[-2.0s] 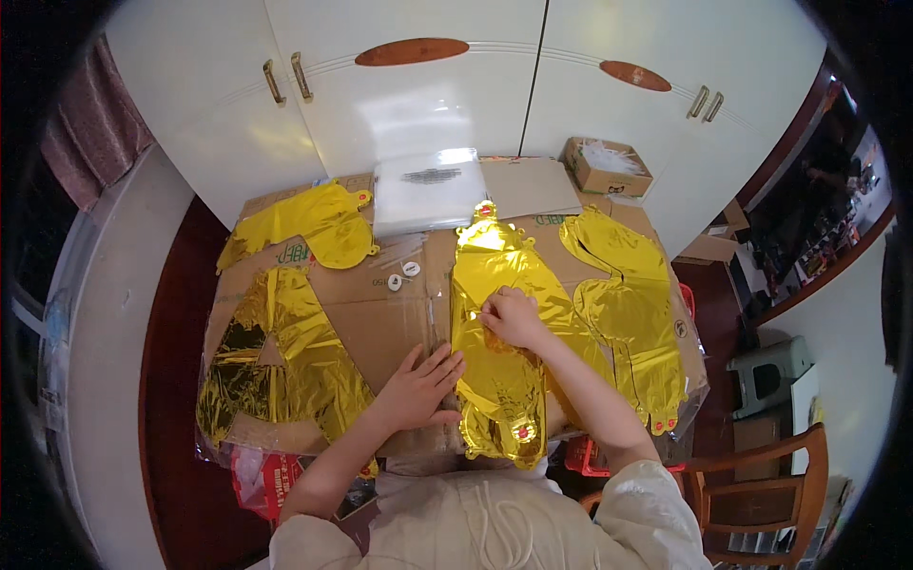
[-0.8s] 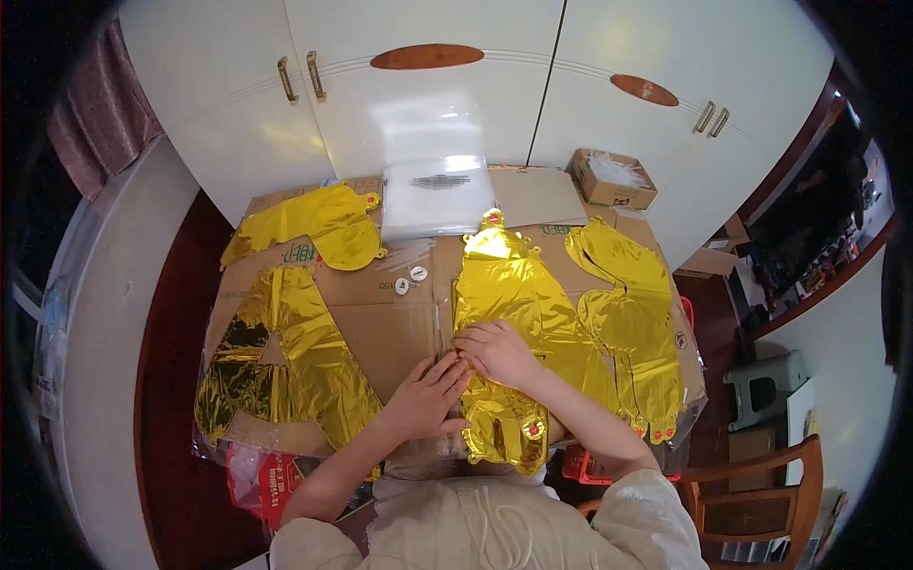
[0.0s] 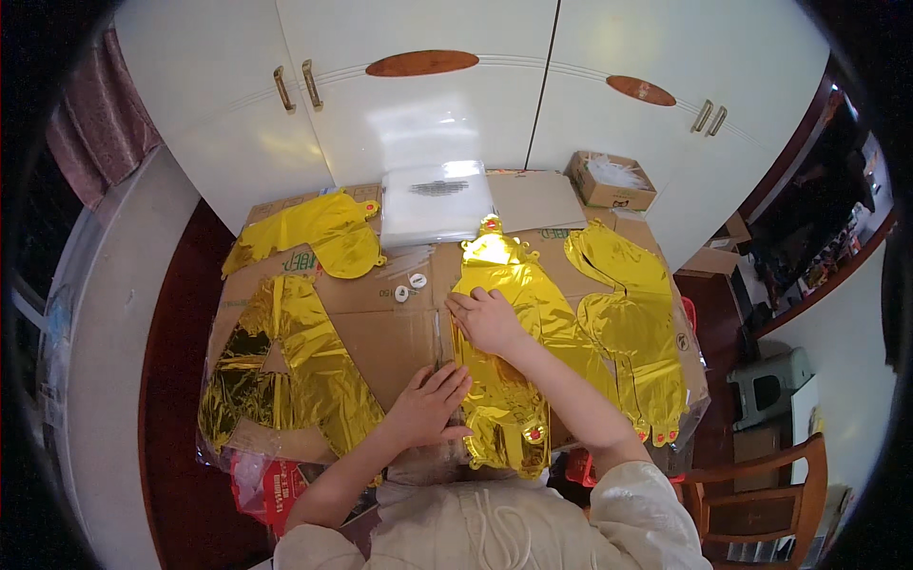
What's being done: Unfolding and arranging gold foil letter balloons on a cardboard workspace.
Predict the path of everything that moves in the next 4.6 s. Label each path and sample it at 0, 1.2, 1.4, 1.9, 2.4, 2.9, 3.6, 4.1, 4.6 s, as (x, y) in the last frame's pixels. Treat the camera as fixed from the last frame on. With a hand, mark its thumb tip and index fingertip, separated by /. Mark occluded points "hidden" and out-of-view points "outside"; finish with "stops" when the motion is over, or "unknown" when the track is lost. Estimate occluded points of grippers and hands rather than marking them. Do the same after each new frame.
left hand: (470, 431)/(465, 379) (466, 379)/(458, 327) (465, 382)/(457, 328) (461, 360)/(455, 315) (457, 351)/(452, 308) (459, 369)/(455, 303) unknown
right hand: (458, 323)/(451, 301) (516, 363)/(522, 334) (517, 369)/(530, 352) (526, 364)/(533, 361) (528, 364)/(533, 358) (528, 365)/(532, 356) (479, 412)/(464, 393) (478, 418)/(460, 396) (479, 421)/(460, 397)

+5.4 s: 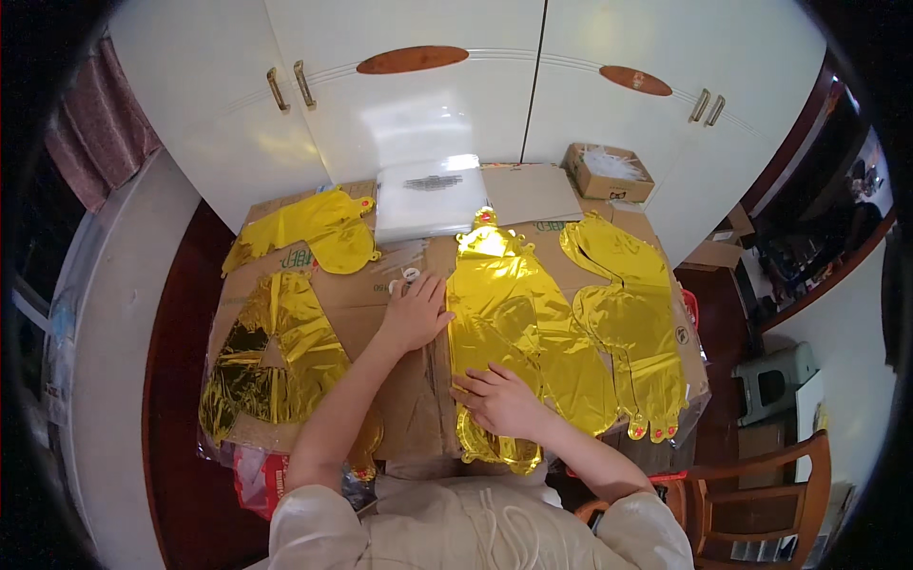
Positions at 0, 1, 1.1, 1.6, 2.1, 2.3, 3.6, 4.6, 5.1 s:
left hand: (449, 318)/(441, 283) (459, 361)/(453, 305) stops
right hand: (474, 413)/(456, 392) (512, 400)/(502, 375) (512, 400)/(502, 376) (527, 380)/(537, 349) (530, 376)/(532, 362) (530, 375)/(530, 367) (467, 403)/(454, 381) (473, 409)/(454, 392) (473, 404)/(451, 380)

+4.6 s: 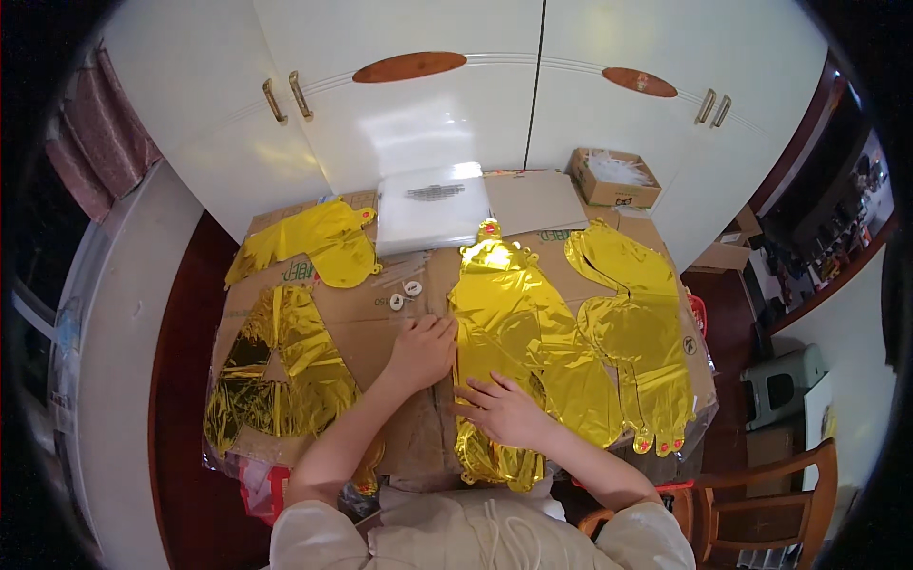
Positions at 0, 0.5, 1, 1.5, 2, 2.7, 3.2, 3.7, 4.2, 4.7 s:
left hand: (452, 344)/(452, 324) (445, 321)/(445, 296) (463, 368)/(460, 320) (503, 402)/(525, 362) (502, 407)/(523, 369) (501, 373)/(491, 375) (492, 376)/(480, 376) (485, 383)/(476, 380) (486, 388)/(473, 383) (505, 348)/(504, 333)
right hand: (476, 423)/(456, 406) (476, 418)/(453, 394) (510, 400)/(494, 375) (590, 397)/(614, 370) (578, 401)/(588, 397) (496, 417)/(499, 405) (533, 352)/(532, 318) (527, 365)/(530, 325) (525, 369)/(524, 331) (523, 370)/(522, 333)

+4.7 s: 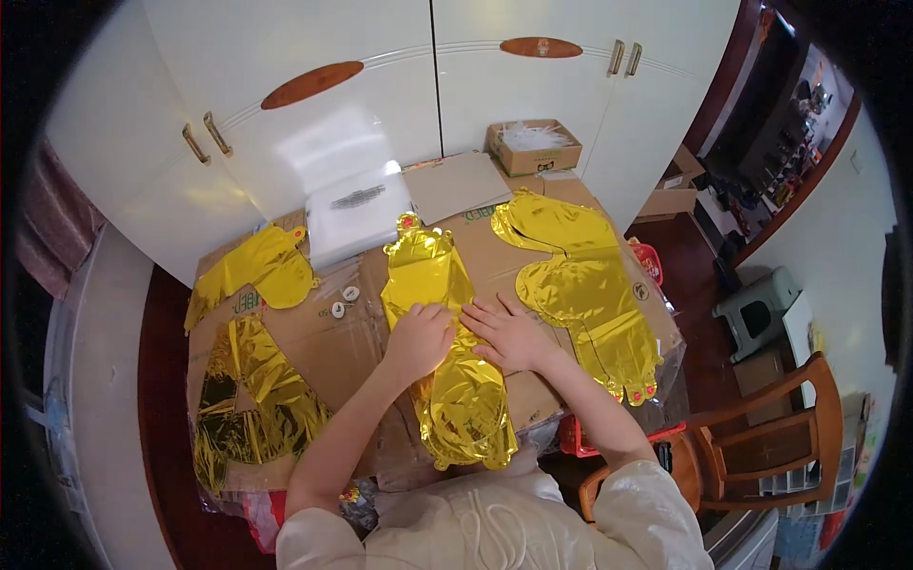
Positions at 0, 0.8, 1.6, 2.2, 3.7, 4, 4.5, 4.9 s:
left hand: (451, 332)/(447, 317) (460, 283)/(465, 259) (475, 286)/(465, 252) (477, 290)/(465, 249) (466, 271)/(462, 244) (497, 353)/(489, 328) (475, 286)/(468, 263) (470, 272)/(464, 250)
right hand: (475, 350)/(466, 314) (474, 350)/(467, 314) (483, 361)/(476, 326) (498, 371)/(489, 350) (502, 391)/(488, 370) stops

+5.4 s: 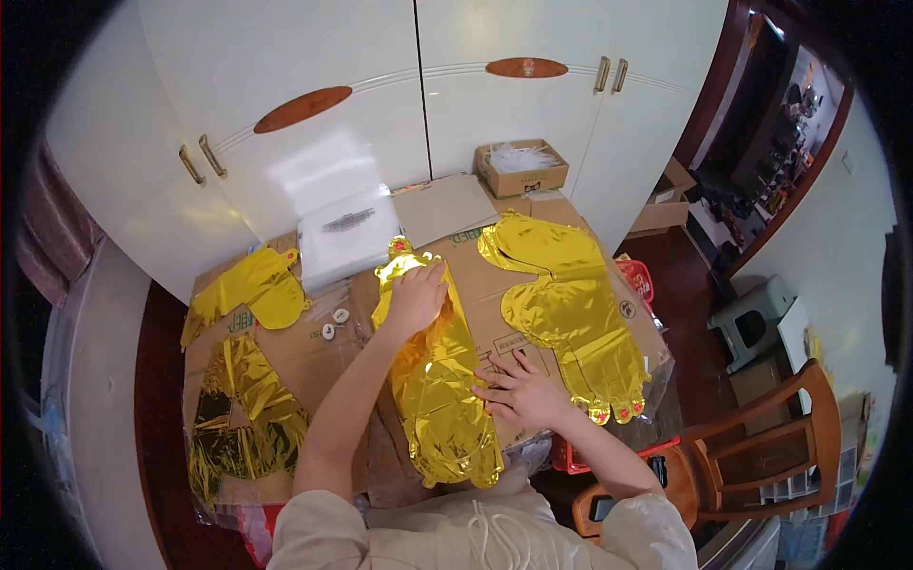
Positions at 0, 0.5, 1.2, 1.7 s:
gold foil letter balloon: (438, 363) (437, 379) (444, 408) (441, 386)
left hand: (444, 290)/(442, 268) (390, 467)/(407, 423) (416, 476)/(424, 457) (414, 460)/(416, 439)
right hand: (491, 408)/(476, 390) (504, 444)/(484, 400) (506, 448)/(495, 438) (499, 427)/(498, 420)

